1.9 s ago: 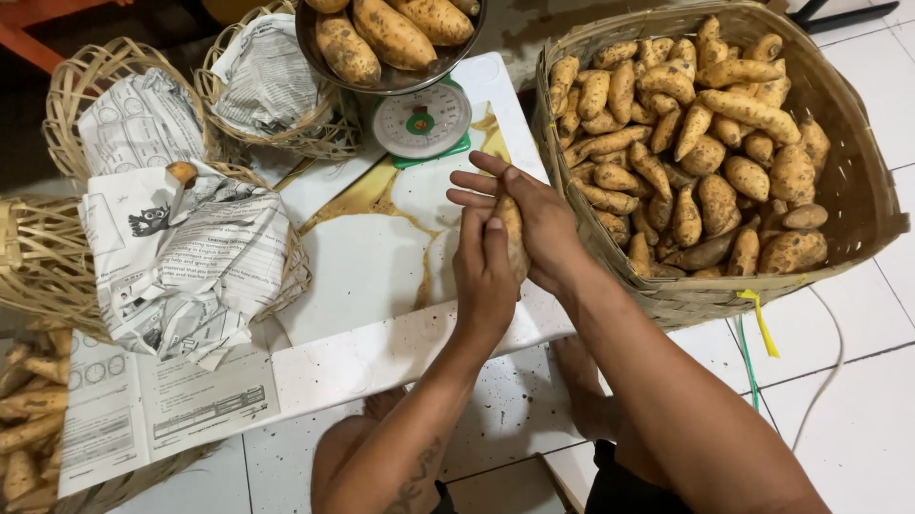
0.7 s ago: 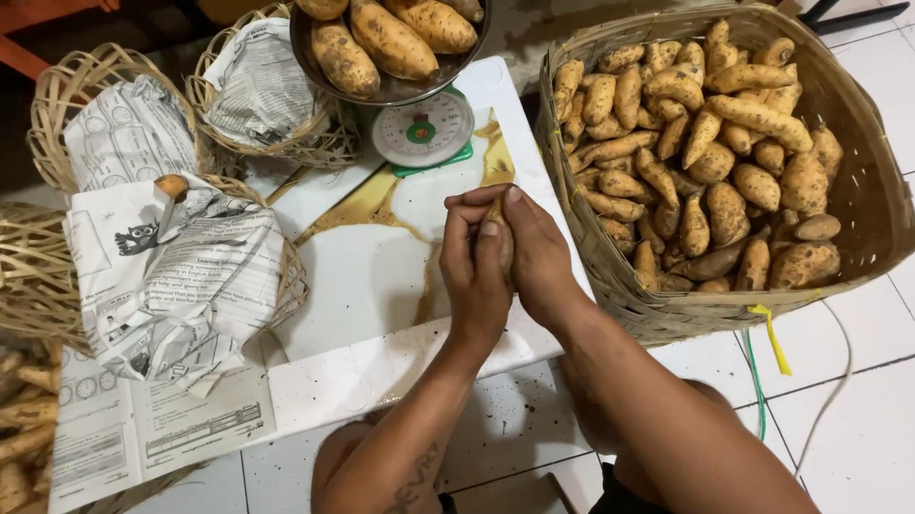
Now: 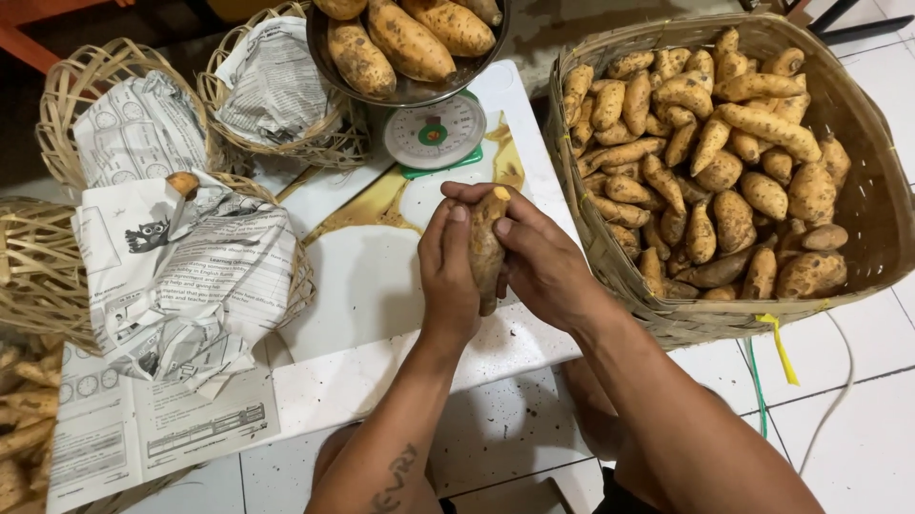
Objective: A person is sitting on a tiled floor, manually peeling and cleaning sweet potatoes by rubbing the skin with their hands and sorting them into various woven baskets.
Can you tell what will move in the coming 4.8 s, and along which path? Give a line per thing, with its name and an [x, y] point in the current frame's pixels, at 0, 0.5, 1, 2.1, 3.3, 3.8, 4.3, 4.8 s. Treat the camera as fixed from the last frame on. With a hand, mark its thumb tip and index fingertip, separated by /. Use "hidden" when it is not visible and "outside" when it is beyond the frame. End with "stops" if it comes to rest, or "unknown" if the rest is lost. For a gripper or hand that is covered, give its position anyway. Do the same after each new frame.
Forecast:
tapered sweet potato: [488, 246] [483, 245] [487, 235] [505, 235] [504, 287] [489, 307] [441, 251] [427, 222]
left hand: [459, 207]/[490, 224] [446, 210]/[486, 225] [451, 216]/[491, 218] [502, 240]/[501, 214] [520, 309]/[503, 245] [508, 311]/[483, 253] [430, 243]/[421, 226] [431, 223]/[423, 206]
right hand: [499, 228]/[461, 195] [481, 240]/[454, 199] [493, 208]/[469, 191] [531, 185]/[484, 196] [528, 237]/[494, 244] [510, 255]/[470, 263] [480, 270]/[460, 234] [458, 259]/[440, 205]

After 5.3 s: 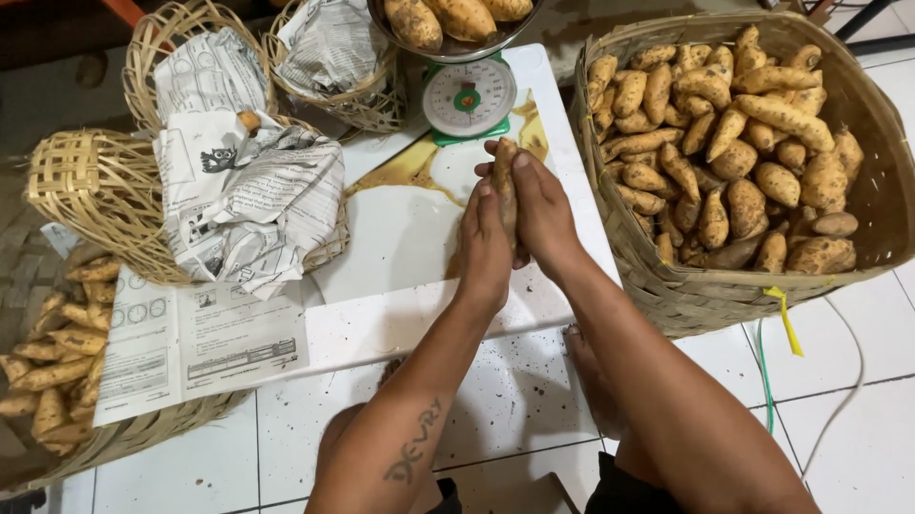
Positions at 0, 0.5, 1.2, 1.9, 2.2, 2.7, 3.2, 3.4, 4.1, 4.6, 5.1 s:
tapered sweet potato: [505, 188] [525, 190] [510, 177] [468, 183] [468, 177] [466, 184] [468, 184] [469, 184] [502, 186] stops
left hand: [481, 188]/[504, 180] [521, 197]/[523, 183] [507, 188]/[484, 172] [433, 159]/[439, 149] [465, 172]/[456, 154] [479, 170]/[467, 161] [456, 175]/[465, 164] [456, 181]/[463, 165] [482, 193]/[502, 177] [483, 190]/[492, 162] [496, 194]/[497, 154]
right hand: [525, 159]/[489, 144] [564, 142]/[505, 175] [529, 149]/[523, 122] [477, 202]/[479, 168] [486, 193]/[473, 153] [493, 225]/[472, 154] [491, 210]/[475, 162] [492, 209]/[477, 160] [503, 186]/[487, 154] [504, 185]/[493, 136] [522, 175]/[501, 137]

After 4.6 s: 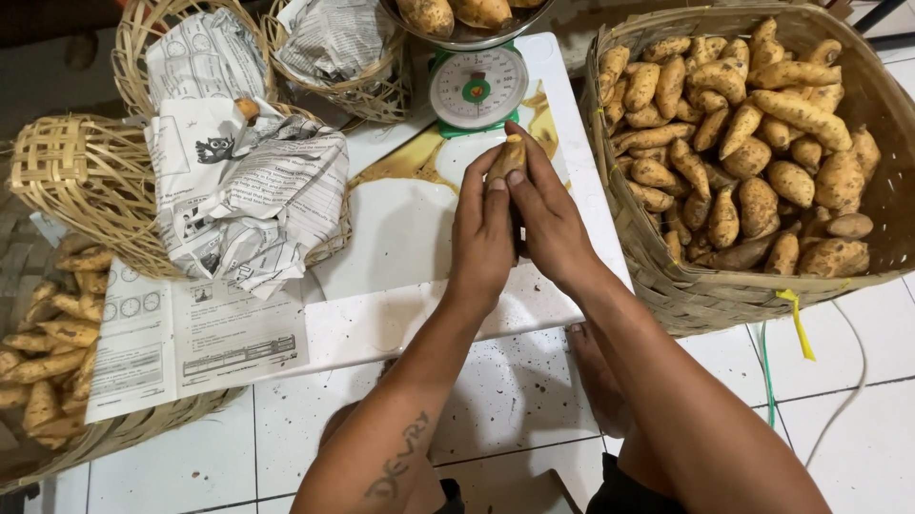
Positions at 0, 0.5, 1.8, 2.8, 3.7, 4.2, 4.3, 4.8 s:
tapered sweet potato: [508, 171] [511, 173] [499, 184] [524, 213] [512, 207] [514, 216] [515, 220] [534, 224]
left hand: [492, 181]/[502, 152] [507, 185]/[508, 143] [475, 173]/[495, 160] [511, 184]/[524, 170] [495, 181]/[514, 161] [493, 181]/[525, 166] [487, 181]/[523, 168] [521, 199]/[541, 188]
right hand: [515, 176]/[504, 124] [534, 166]/[514, 125] [507, 188]/[495, 133] [539, 154]/[498, 161] [519, 177]/[524, 163] [517, 176]/[520, 159] [517, 178]/[524, 172] [542, 174]/[526, 113]

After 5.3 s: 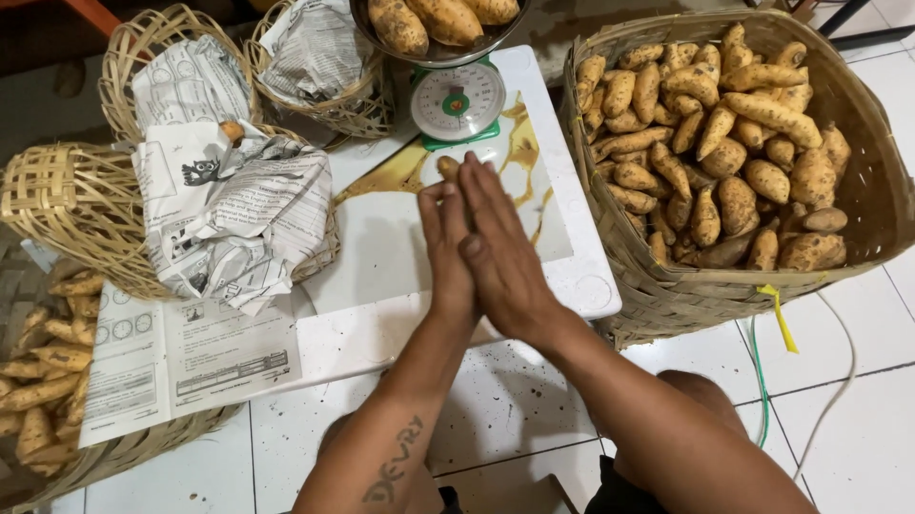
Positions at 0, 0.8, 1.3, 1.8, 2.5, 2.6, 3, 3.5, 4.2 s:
tapered sweet potato: [450, 174] [489, 185] [499, 172] [493, 191] [483, 209] [484, 209] [488, 190] [503, 184] [522, 177]
left hand: [450, 183]/[459, 182] [489, 192]/[468, 146] [456, 185]/[438, 146] [458, 186]/[445, 144] [476, 192]/[460, 146] [478, 197]/[461, 149] [483, 205]/[450, 157] [528, 218]/[511, 159] [500, 196]/[487, 168]
right hand: [458, 235]/[456, 163] [486, 224]/[478, 159] [503, 202]/[503, 140] [483, 210]/[488, 152] [470, 217]/[474, 168] [471, 217]/[471, 175] [483, 196]/[476, 153] [501, 185]/[487, 141] [539, 158]/[569, 127]

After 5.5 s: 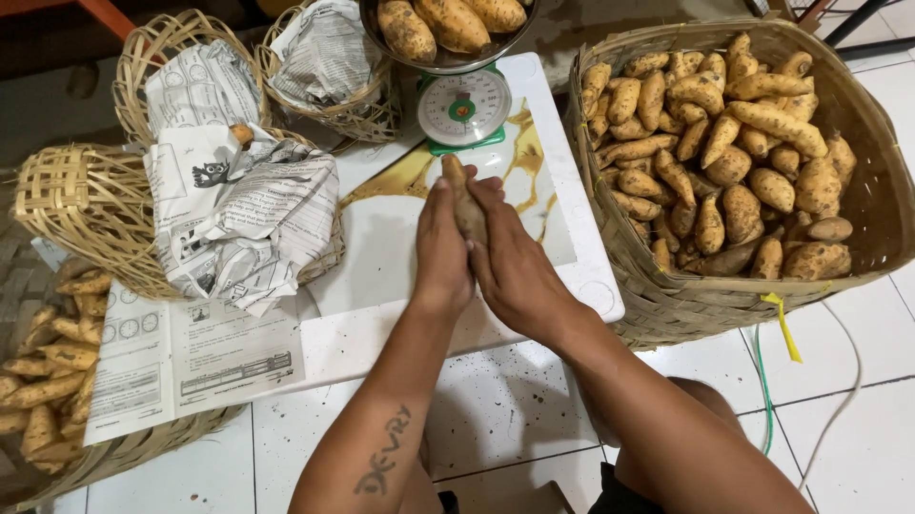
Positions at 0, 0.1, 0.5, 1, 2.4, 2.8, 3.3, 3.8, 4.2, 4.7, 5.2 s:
tapered sweet potato: [466, 204] [472, 193] [453, 207] [471, 190] hidden hidden [495, 186] [466, 175] [559, 221] [542, 207] [546, 224]
left hand: [439, 173]/[476, 168] [468, 179]/[477, 166] [426, 184]/[459, 167] [455, 192]/[480, 174] [513, 210]/[493, 162] [524, 221]/[512, 165] [498, 213]/[493, 187] [462, 180]/[485, 169] [563, 243]/[557, 196] [509, 207]/[518, 213] [566, 235]/[516, 196]
right hand: [474, 237]/[466, 179] [483, 221]/[479, 167] [467, 230]/[452, 182] [480, 219]/[477, 157] [524, 178]/[522, 144] [521, 186]/[513, 150] [516, 189]/[491, 153] [475, 237]/[472, 177] [576, 154]/[537, 134] [519, 199]/[541, 170] [617, 155]/[581, 172]

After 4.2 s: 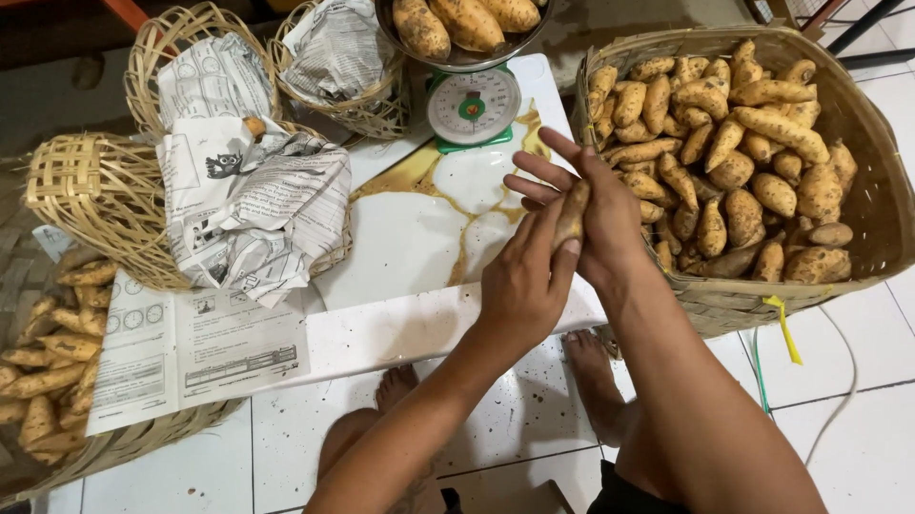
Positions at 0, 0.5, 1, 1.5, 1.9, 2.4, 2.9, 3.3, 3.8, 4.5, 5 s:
tapered sweet potato: [570, 218] [555, 203] [558, 221] [475, 218] [474, 227] [477, 228] [485, 229] [484, 204] [507, 175] [540, 199] [521, 207]
left hand: [575, 240]/[570, 193] [523, 203]/[530, 209] [578, 233]/[529, 192] [458, 177]/[435, 181] [444, 174]/[463, 182] [469, 193]/[477, 188] [507, 214]/[500, 214] [530, 210]/[487, 191] [530, 203]/[501, 165] [535, 207]/[534, 180] [538, 204]/[514, 198]
right hand: [590, 152]/[550, 132] [532, 195]/[555, 167] [630, 154]/[593, 170] [476, 242]/[470, 196] [483, 258]/[483, 210] [519, 227]/[480, 264] [496, 280]/[493, 294] [504, 257]/[505, 227] [516, 236]/[533, 159] [545, 182]/[556, 155] [550, 181]/[550, 183]

